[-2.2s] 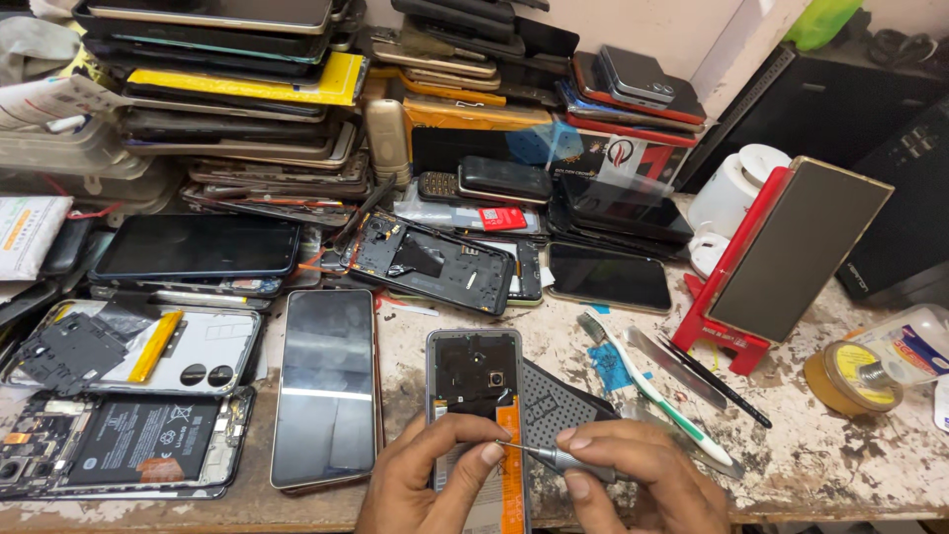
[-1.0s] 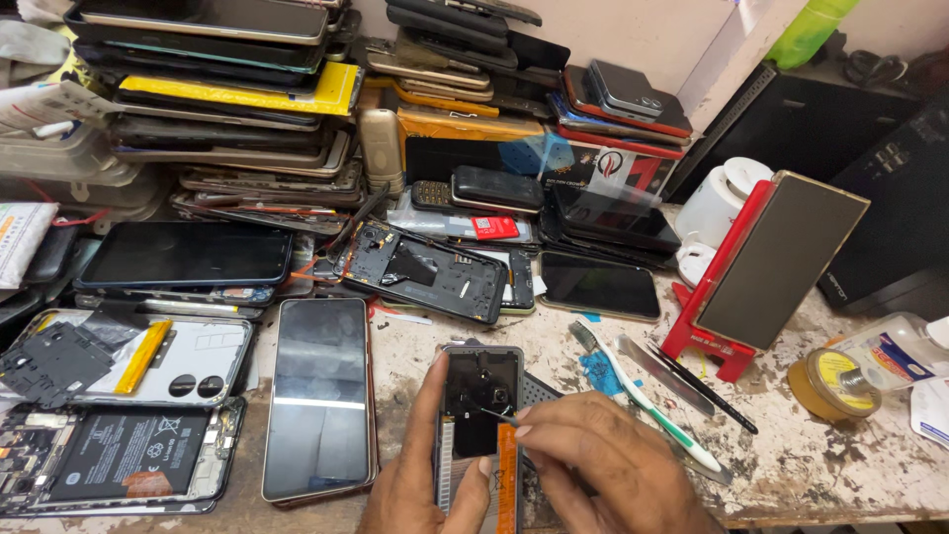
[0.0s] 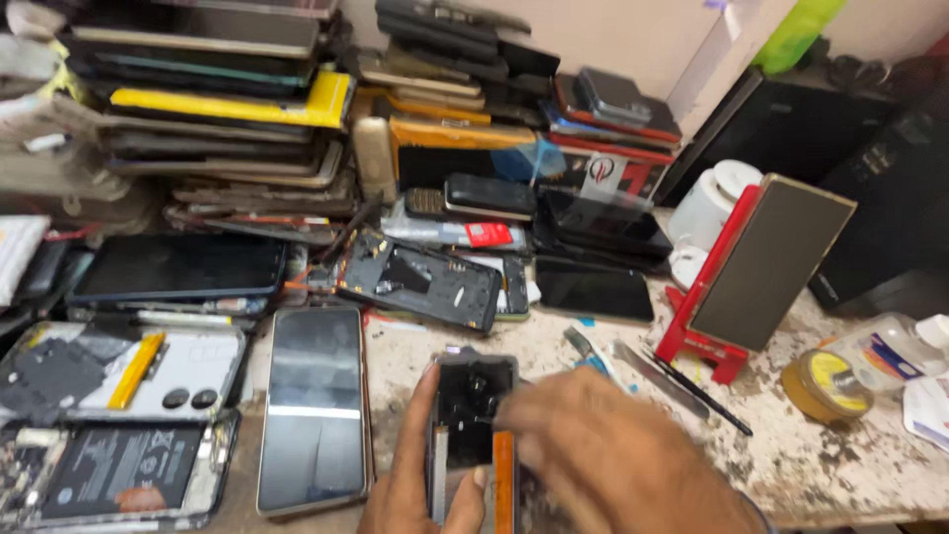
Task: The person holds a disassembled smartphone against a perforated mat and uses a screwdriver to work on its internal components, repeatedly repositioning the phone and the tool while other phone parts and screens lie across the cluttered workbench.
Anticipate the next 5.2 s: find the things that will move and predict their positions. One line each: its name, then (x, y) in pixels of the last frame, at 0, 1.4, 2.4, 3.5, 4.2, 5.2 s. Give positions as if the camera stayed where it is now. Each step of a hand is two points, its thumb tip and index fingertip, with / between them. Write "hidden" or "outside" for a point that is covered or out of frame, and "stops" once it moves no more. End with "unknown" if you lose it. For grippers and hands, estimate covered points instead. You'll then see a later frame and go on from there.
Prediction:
opened smartphone with orange battery strip: (473, 454) (456, 454) (465, 457) (463, 464) (461, 463) (429, 410)
silver precision screwdriver: (531, 433) (595, 403) (585, 452) (560, 465) (574, 465) outside
left hand: (471, 474)/(423, 366) (456, 459)/(395, 363) (474, 463)/(480, 440) (478, 458)/(481, 452) (467, 455)/(471, 406) (452, 470)/(408, 365)
right hand: (540, 450)/(519, 408) (581, 411)/(584, 386) (582, 456)/(586, 428) (558, 472)/(569, 441) (572, 478)/(595, 452) outside

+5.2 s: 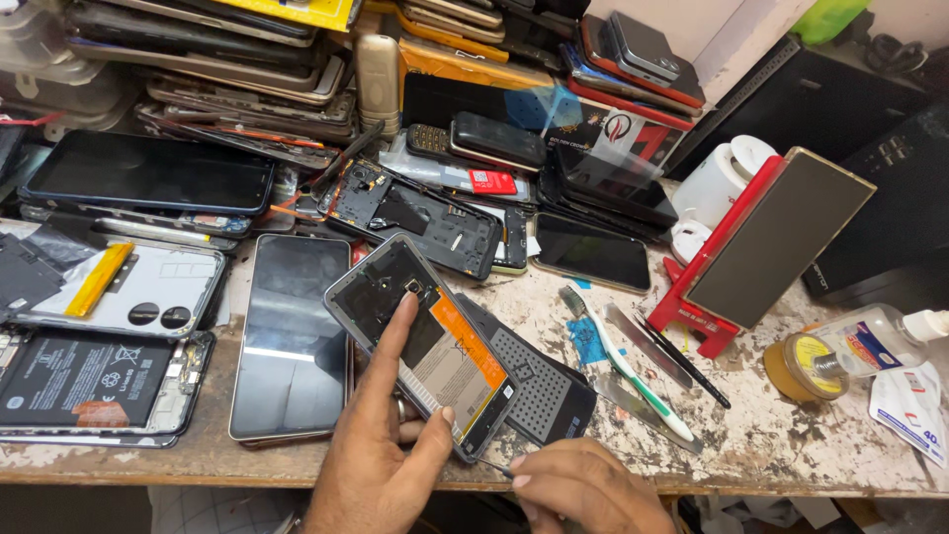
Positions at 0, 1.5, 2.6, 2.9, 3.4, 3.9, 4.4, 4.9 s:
opened smartphone with orange battery strip: (423, 347) (412, 345) (412, 341) (415, 342) (361, 334) (352, 345) (376, 344) (377, 348)
silver precision screwdriver: (537, 485) hidden hidden (518, 479) (606, 412) (573, 380) (563, 449) (553, 436)
left hand: (441, 410)/(405, 298) (437, 409)/(397, 300) (439, 406)/(394, 298) (437, 410)/(393, 301) (406, 402)/(322, 303) (389, 409)/(311, 314) (409, 407)/(342, 304) (410, 409)/(347, 297)
right hand: (523, 494)/(527, 480) (513, 494)/(508, 444) (500, 509)/(495, 472) (499, 491)/(512, 448) (594, 422)/(612, 398) (558, 386)/(569, 362) (561, 449)/(590, 430) (549, 442)/(573, 424)

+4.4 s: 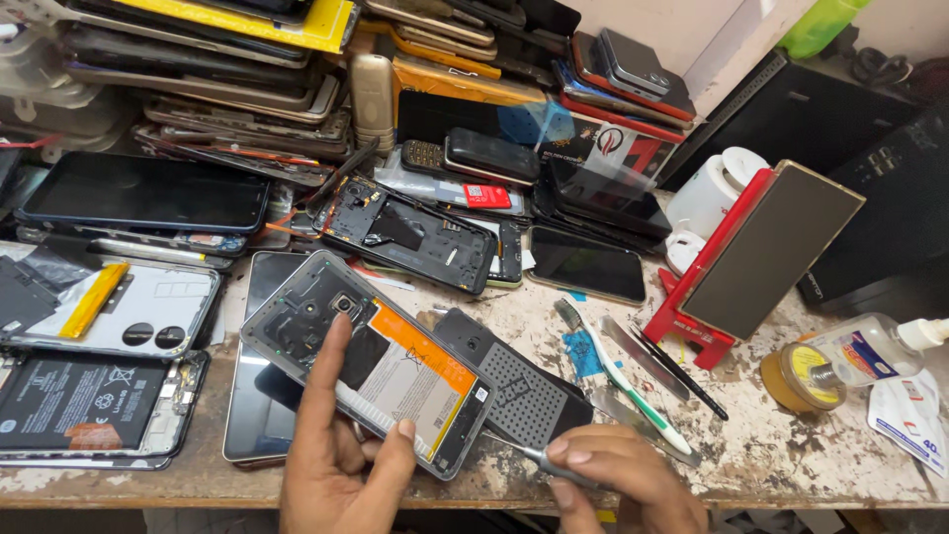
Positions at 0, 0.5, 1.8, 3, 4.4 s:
silver precision screwdriver: (558, 467) (547, 454) (542, 458) (531, 446) (534, 454)
left hand: (403, 426)/(336, 324) (404, 429)/(340, 317) (402, 427)/(338, 316) (415, 437)/(361, 330) (410, 433)/(348, 324)
right hand: (556, 466)/(583, 448) (544, 460)/(566, 443) (539, 460)/(558, 445) (525, 468)/(517, 429) (526, 477)/(510, 442)

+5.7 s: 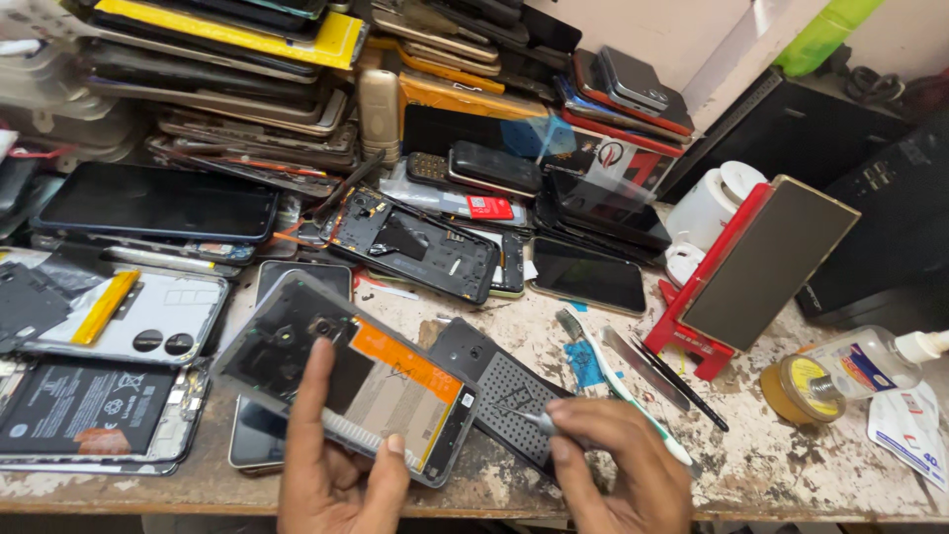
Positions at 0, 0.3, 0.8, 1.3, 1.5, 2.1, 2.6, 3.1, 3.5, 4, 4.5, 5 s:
opened smartphone with orange battery strip: (348, 378) (362, 374) (384, 389) (387, 390) (389, 390) (385, 389) (372, 372) (375, 370) stops
silver precision screwdriver: (564, 429) (529, 465) (500, 458) (499, 460) (502, 463) (523, 465) (502, 489) (497, 489) (500, 499) (499, 487) (489, 494) (493, 493)
left hand: (395, 437)/(317, 346) (416, 435)/(409, 386) (428, 439)/(433, 419) (424, 438)/(432, 420) (423, 440)/(433, 422) (410, 430)/(405, 369) (405, 432)/(380, 340) (406, 433)/(382, 341) (405, 434)/(378, 346) stops
right hand: (555, 440)/(559, 421) (522, 484)/(540, 477) (507, 502)/(515, 484) (505, 497)/(513, 482) (504, 500)/(510, 483) (516, 484)/(535, 473) (496, 493)/(513, 490) (481, 528)/(487, 478) (478, 525)/(481, 483) (491, 528)/(483, 472) (483, 521)/(478, 487) (497, 521)/(486, 486)

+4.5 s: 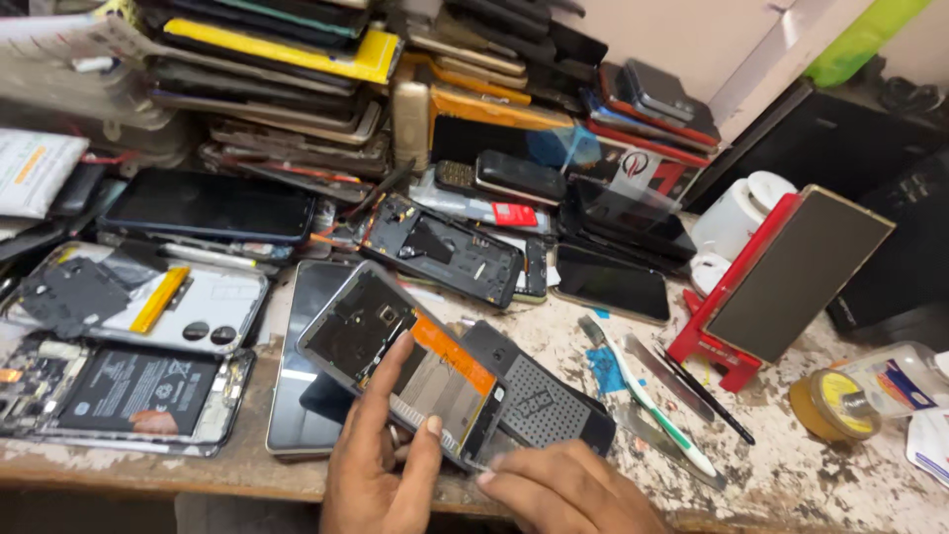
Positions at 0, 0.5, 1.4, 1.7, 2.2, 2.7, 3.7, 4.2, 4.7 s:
silver precision screwdriver: (512, 485) (516, 486) (517, 486) (523, 488) (566, 468) (605, 449) (577, 458) (551, 453) (552, 455)
left hand: (431, 425)/(404, 342) (431, 426)/(405, 344) (435, 426)/(405, 344) (438, 423)/(405, 340) (441, 423)/(412, 343) (423, 420)/(376, 340) (421, 422)/(383, 339) stops
right hand: (505, 512)/(501, 478) (518, 514)/(509, 478) (503, 515)/(499, 481) (501, 502)/(509, 471) (488, 498)/(489, 472) (582, 456)/(588, 425) (577, 457)/(581, 433) (551, 454)/(554, 432) (548, 459)/(557, 439)

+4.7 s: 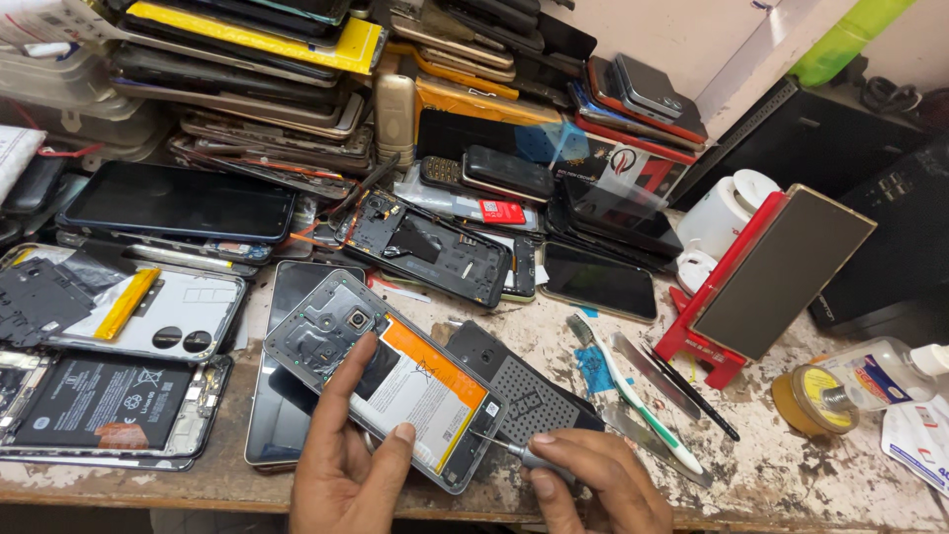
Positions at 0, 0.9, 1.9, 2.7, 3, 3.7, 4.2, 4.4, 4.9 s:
opened smartphone with orange battery strip: (385, 380) (399, 381) (374, 395) stops
silver precision screwdriver: (543, 461) (536, 462) (508, 479) (510, 472) (507, 476) (514, 472) (604, 417) (586, 418) (579, 418)
left hand: (405, 430)/(369, 342) (422, 441)/(395, 355) (399, 461)/(372, 375) (399, 463)/(375, 377) (399, 461)/(375, 374) (399, 462)/(372, 379) (388, 461)/(355, 366) (389, 458)/(357, 363) (392, 460)/(371, 372)
right hand: (539, 466)/(549, 446) (532, 488)/(529, 437) (515, 514)/(505, 474) (511, 508)/(500, 466) (504, 496)/(498, 463) (509, 500)/(508, 469) (597, 427)/(616, 409) (579, 422)/(596, 403) (571, 422)/(591, 404)

